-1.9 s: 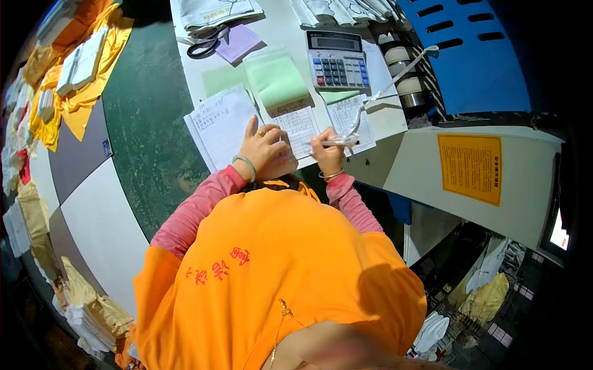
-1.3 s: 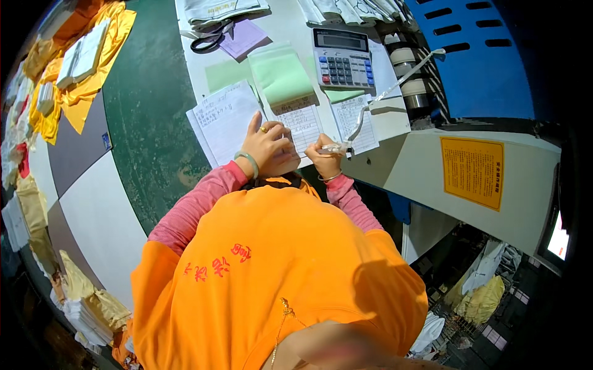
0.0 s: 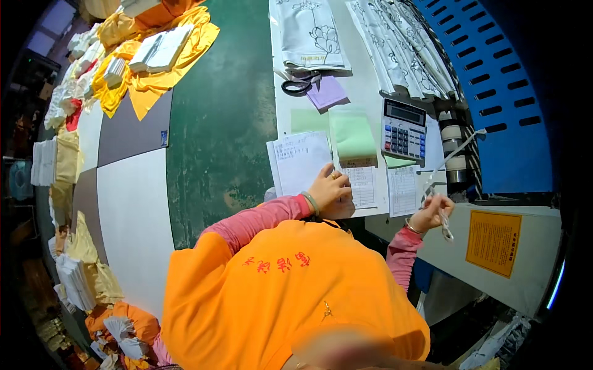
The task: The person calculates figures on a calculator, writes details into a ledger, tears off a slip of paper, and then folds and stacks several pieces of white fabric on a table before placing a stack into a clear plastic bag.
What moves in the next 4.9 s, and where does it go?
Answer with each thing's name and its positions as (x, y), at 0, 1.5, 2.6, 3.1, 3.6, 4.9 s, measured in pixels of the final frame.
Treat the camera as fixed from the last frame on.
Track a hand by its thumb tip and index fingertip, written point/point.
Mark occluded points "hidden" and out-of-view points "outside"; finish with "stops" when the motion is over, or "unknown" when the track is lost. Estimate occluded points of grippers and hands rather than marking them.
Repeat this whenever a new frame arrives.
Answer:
white pen tied to a string: (443, 218) (407, 167) (411, 167) (405, 159) (415, 167) (405, 165)
right hand: (440, 194)/(438, 199) (409, 158)/(402, 150) (416, 159)/(409, 151) (411, 153)/(406, 148) (420, 159)/(415, 153) (408, 155)/(400, 151)

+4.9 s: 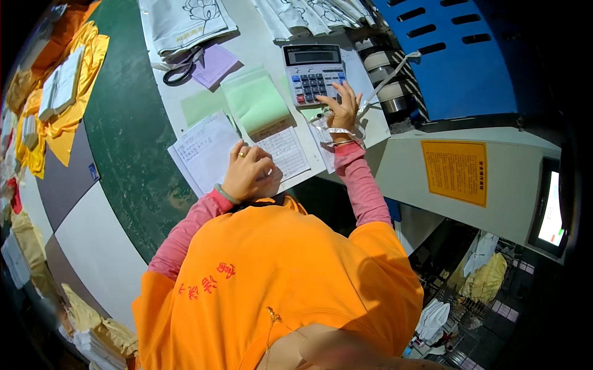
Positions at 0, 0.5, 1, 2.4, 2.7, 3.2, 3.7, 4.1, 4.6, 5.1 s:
white pen tied to a string: (330, 112) (317, 106) (339, 112) (326, 104) (339, 108) (342, 108) (317, 107) (333, 108) (336, 101) (337, 109)
right hand: (329, 101)/(320, 98) (325, 93)/(317, 91) (341, 104)/(332, 98) (336, 98)/(326, 92) (346, 100)/(335, 93) (346, 101)/(338, 94) (325, 92)/(314, 86) (339, 103)/(328, 100) (344, 94)/(333, 85) (343, 106)/(336, 98)

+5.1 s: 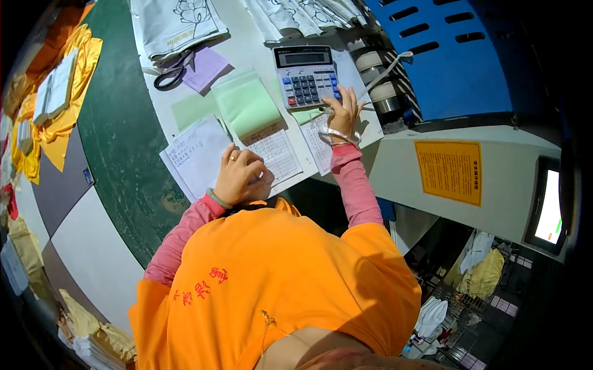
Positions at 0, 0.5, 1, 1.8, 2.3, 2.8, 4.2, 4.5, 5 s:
white pen tied to a string: (328, 110) (308, 107) (325, 111) (342, 107) (330, 102) (323, 134) (305, 151) stops
left hand: (261, 182)/(264, 173) (260, 181)/(263, 173) (260, 181)/(263, 173) (262, 179)/(261, 172) (260, 180)/(262, 170) (269, 185)/(275, 164) (276, 177)/(279, 166) stops
right hand: (335, 107)/(327, 99) (310, 100)/(303, 96) (332, 105)/(322, 100) (351, 103)/(339, 90) (340, 102)/(332, 94) (325, 125)/(314, 131) (287, 148)/(296, 153) unknown

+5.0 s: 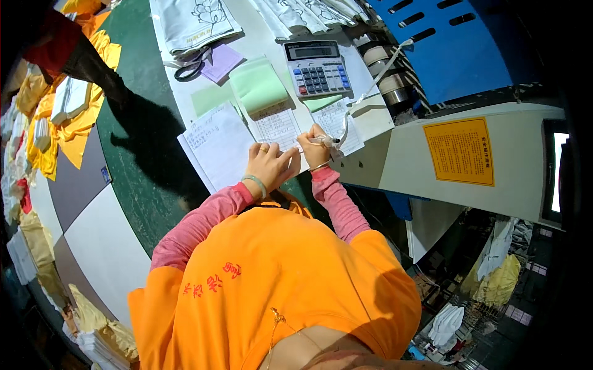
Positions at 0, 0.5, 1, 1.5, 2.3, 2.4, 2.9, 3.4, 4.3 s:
white pen tied to a string: (319, 140) (320, 141) (326, 145) (312, 150) (310, 122) stops
purple paper slip: hidden hidden hidden hidden hidden hidden (278, 127) (283, 114) (338, 37)
left hand: (292, 164)/(293, 151) (290, 166)/(296, 152) (279, 161)/(283, 151) (273, 153)/(270, 148) (265, 136)/(265, 133) (265, 135)/(265, 133) (248, 102)/(248, 101) (255, 123)/(274, 104) (234, 85)/(234, 73)

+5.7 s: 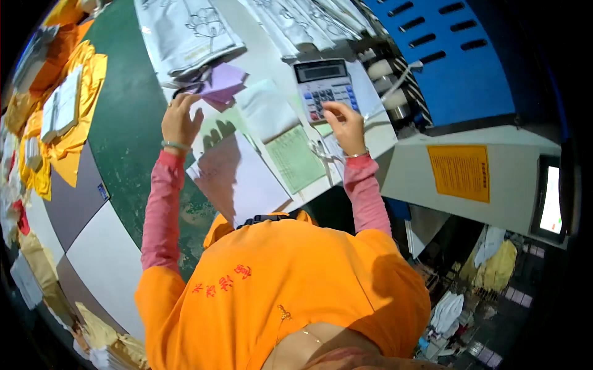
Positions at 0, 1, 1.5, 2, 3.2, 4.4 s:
receipt book with green and white pages: (283, 134) (283, 137) (268, 129) (265, 126) (260, 127) (264, 130)
left hand: (203, 111)/(203, 99) (251, 137)/(249, 134) (234, 118)/(238, 117) (230, 115)/(235, 116) (226, 113)/(232, 118) (229, 116)/(233, 120)
right hand: (327, 117)/(324, 109) (300, 144)/(309, 137) (286, 154)/(307, 141) (289, 157)/(309, 145) stops

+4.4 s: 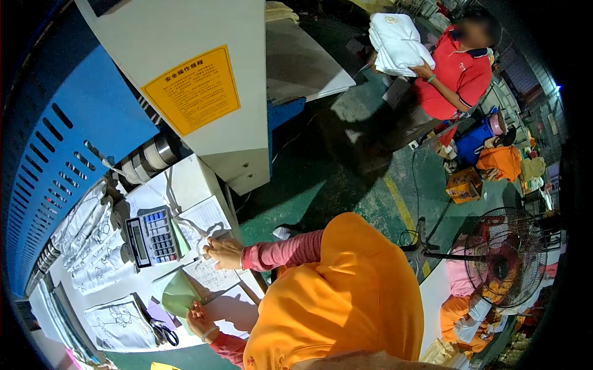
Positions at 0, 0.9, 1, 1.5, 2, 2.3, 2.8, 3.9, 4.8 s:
white pen tied to a string: (205, 247) (206, 246) (205, 247) (205, 246) (206, 247) (205, 247) (205, 246) (215, 236) (220, 230)
receipt book with green and white pages: (196, 285) (196, 286) (196, 286) (196, 285) (195, 286) (195, 286) (195, 287) (201, 275) (198, 262)
left hand: (187, 311)/(191, 306) (186, 311)/(189, 308) (186, 312)/(189, 308) (184, 314)/(189, 310) (186, 311)/(191, 311) (188, 312)/(191, 309) (187, 310)/(191, 312) (191, 305)/(192, 306) (248, 331)/(252, 337)
right hand: (219, 267)/(207, 250) (219, 265)/(208, 250) (220, 267)/(207, 249) (218, 266)/(208, 250) (218, 266)/(208, 249) (218, 266)/(208, 249) (219, 266)/(208, 249) (223, 260)/(214, 244) (233, 246)/(222, 229)

